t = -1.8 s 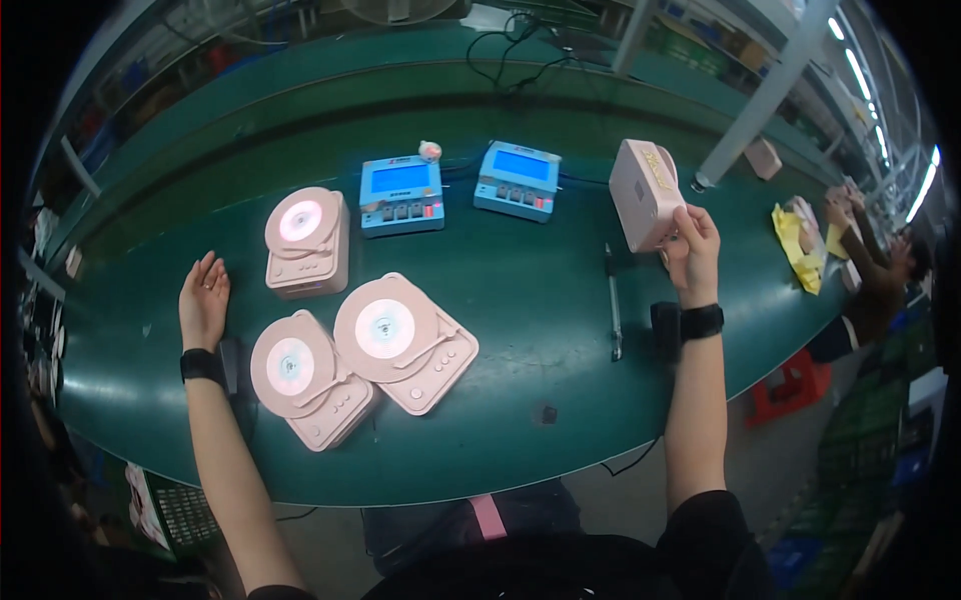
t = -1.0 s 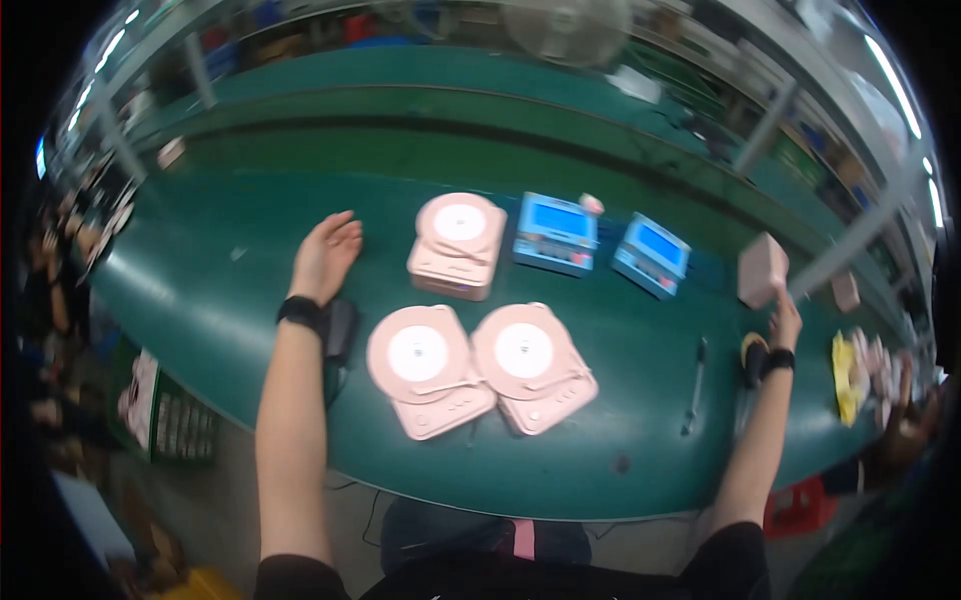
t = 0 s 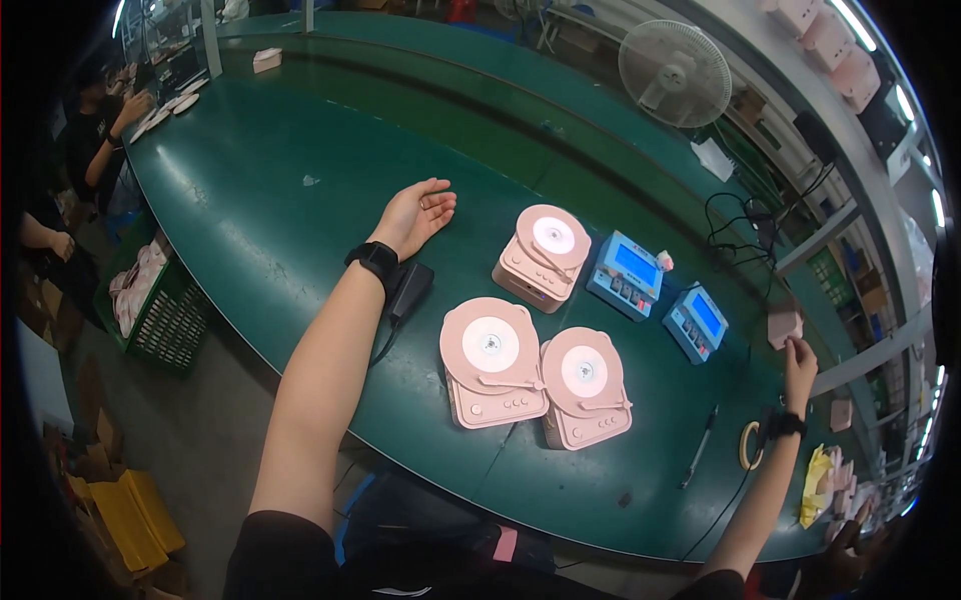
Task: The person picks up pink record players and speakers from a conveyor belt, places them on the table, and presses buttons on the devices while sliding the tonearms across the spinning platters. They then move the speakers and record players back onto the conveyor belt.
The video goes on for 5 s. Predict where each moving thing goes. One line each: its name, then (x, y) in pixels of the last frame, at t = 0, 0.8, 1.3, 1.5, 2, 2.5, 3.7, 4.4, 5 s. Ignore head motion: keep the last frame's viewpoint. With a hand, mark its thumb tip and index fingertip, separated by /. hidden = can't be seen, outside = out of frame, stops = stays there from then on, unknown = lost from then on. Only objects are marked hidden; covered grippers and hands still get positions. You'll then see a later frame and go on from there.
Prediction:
pink record player speaker: (584, 387) (584, 387) (608, 392) (639, 382) (637, 370) stops
pink record player speaker: (493, 363) (493, 363) (495, 362) (498, 363) (546, 380) (549, 383) (555, 384) (551, 383) (543, 380)
left hand: (429, 179)/(444, 184) (451, 190)/(457, 195) (490, 343)/(477, 301) (478, 360)/(483, 308) (535, 337)/(549, 312) (538, 367)/(557, 324) (527, 424)/(590, 320) (523, 421)/(579, 315) (513, 426)/(573, 312)
right hand: (785, 347)/(786, 344) (592, 462)/(606, 405) (605, 443)/(635, 412) (628, 436)/(660, 403) (632, 426)/(661, 393) (653, 393)/(662, 353) (648, 403)/(662, 353) (636, 419)/(675, 357) (542, 529)/(530, 474)

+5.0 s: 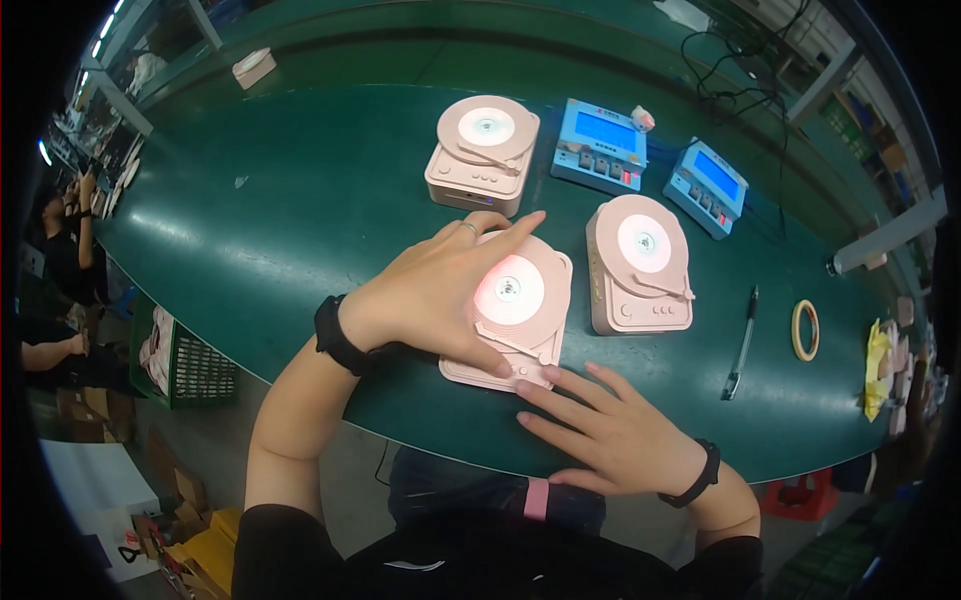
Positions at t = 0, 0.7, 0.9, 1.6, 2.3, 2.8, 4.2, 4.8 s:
left hand: (496, 368)/(533, 212) (487, 248)/(513, 165) (431, 150)/(453, 133) (469, 178)/(479, 159) (478, 189)/(485, 172) (484, 195)/(486, 177) (493, 199)/(494, 180) (472, 193)/(472, 168)
right hand: (558, 482)/(528, 421) (514, 449)/(484, 388) (498, 448)/(465, 383) (509, 444)/(467, 389) (510, 442)/(464, 387) (506, 443)/(459, 386) (496, 453)/(464, 396) (535, 394)/(515, 335)

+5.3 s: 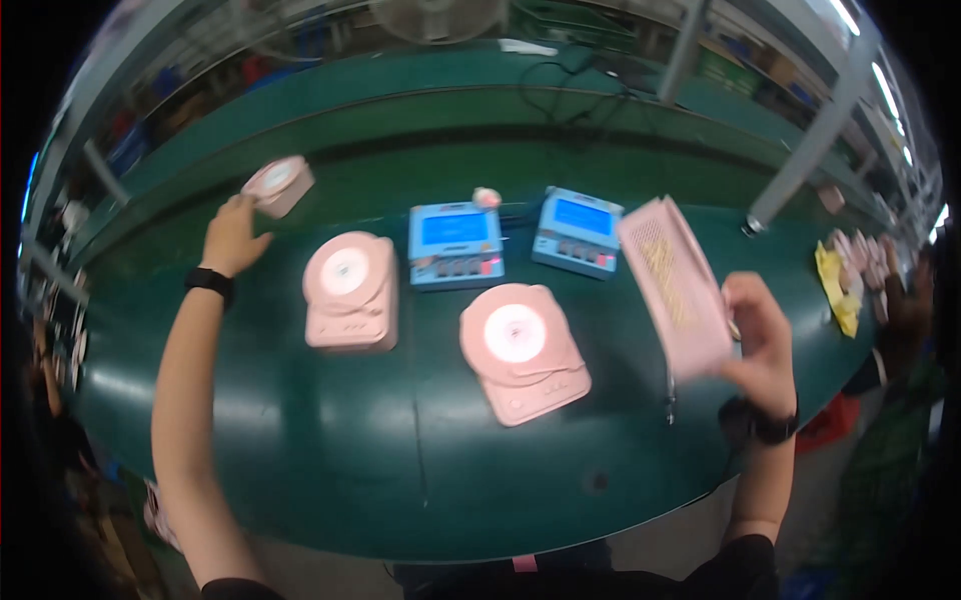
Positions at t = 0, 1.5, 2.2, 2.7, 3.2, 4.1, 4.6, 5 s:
pink record player speaker: (679, 288) (752, 222) stops
pink record player speaker: (278, 186) (285, 190) (287, 339) (289, 341) (283, 340) (292, 344) stops
left hand: (261, 236)/(255, 197) (278, 230)/(264, 160) (268, 380)/(259, 307) (273, 383)/(260, 302) (267, 380)/(253, 301) (277, 385)/(260, 302) (260, 323)/(263, 300) (247, 309)/(260, 302)
right hand: (699, 378)/(722, 306) (680, 302)/(668, 300) (644, 545)/(638, 534) (671, 489)/(657, 466) (663, 504)/(663, 474) (560, 372)/(570, 329) (559, 371)/(571, 320) (564, 372)/(576, 320)

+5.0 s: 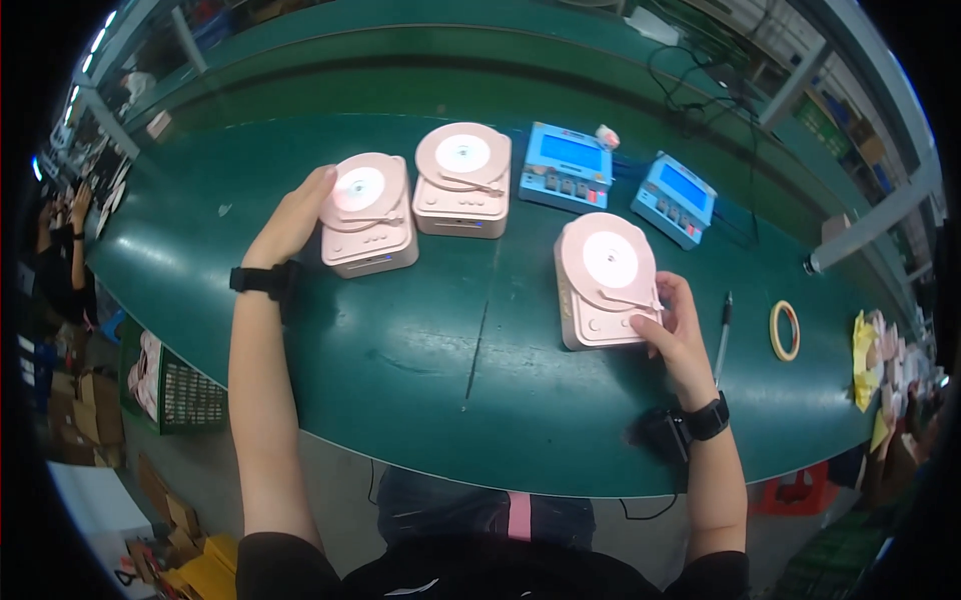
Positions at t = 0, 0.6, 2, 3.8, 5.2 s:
pink record player speaker: (368, 213) (371, 211) (385, 210) stops
left hand: (331, 169)/(341, 171) (339, 171)/(343, 172) (353, 172)/(337, 163) (367, 183)/(338, 163) (363, 180)/(342, 164)
right hand: (634, 317)/(653, 276) (631, 315)/(649, 276) (606, 372)/(606, 320) (620, 356)/(605, 314) (620, 354)/(608, 314)

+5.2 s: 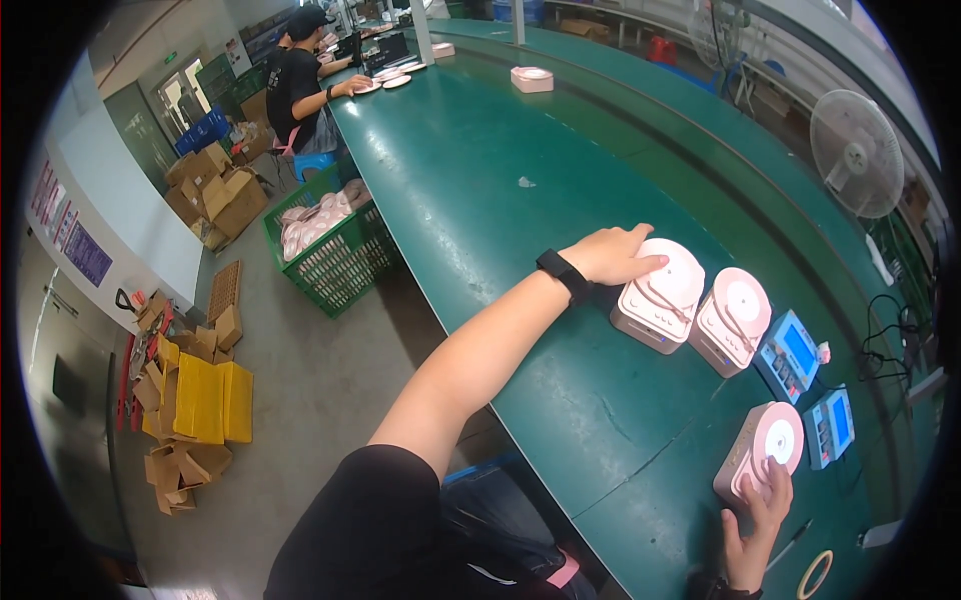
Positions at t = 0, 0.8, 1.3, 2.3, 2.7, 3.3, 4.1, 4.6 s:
pink record player speaker: (760, 453) (762, 451) (828, 480) (891, 453) stops
pink record player speaker: (659, 294) (655, 293) (631, 349) (638, 388) (642, 389) stops
left hand: (663, 261)/(644, 231) (657, 272)/(636, 250) (610, 329)/(617, 295) (645, 358)/(626, 333) (652, 356)/(635, 331) (662, 357)/(640, 335) stops
right hand: (730, 513)/(747, 479) (727, 516)/(745, 487) (776, 539)/(828, 510) (887, 474)/(892, 470) unknown

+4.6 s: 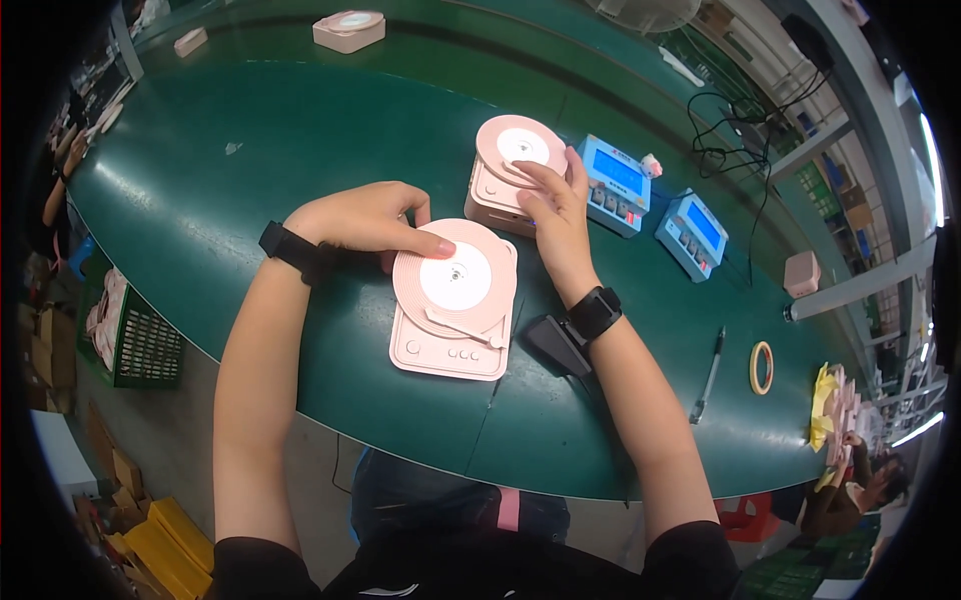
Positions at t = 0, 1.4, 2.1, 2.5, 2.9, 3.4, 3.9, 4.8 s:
pink record player speaker: (515, 172) (521, 168) (521, 175) (524, 179) (556, 276) (637, 352) (650, 342) (773, 298)
pink record player speaker: (453, 297) (454, 295) (454, 297) (454, 295) (444, 305) (514, 307) (535, 299) (535, 299)
pink record player speaker: (348, 30) (348, 30) (348, 30) (348, 30) (348, 30) (348, 30) (541, 68) (420, 108)
left hand: (451, 254)/(414, 239) (438, 260)/(408, 238) (434, 265)/(412, 240) (432, 259)/(415, 235) (436, 255)/(425, 228) (495, 267)/(484, 230) (487, 84)/(516, 52) (430, 128)/(447, 46)
right hand: (522, 193)/(517, 166) (491, 217)/(484, 200) (497, 233)/(493, 206) (514, 245)/(513, 222) (562, 343)/(565, 327) (633, 416)/(637, 403) (641, 412)/(642, 399) (745, 353)/(780, 332)

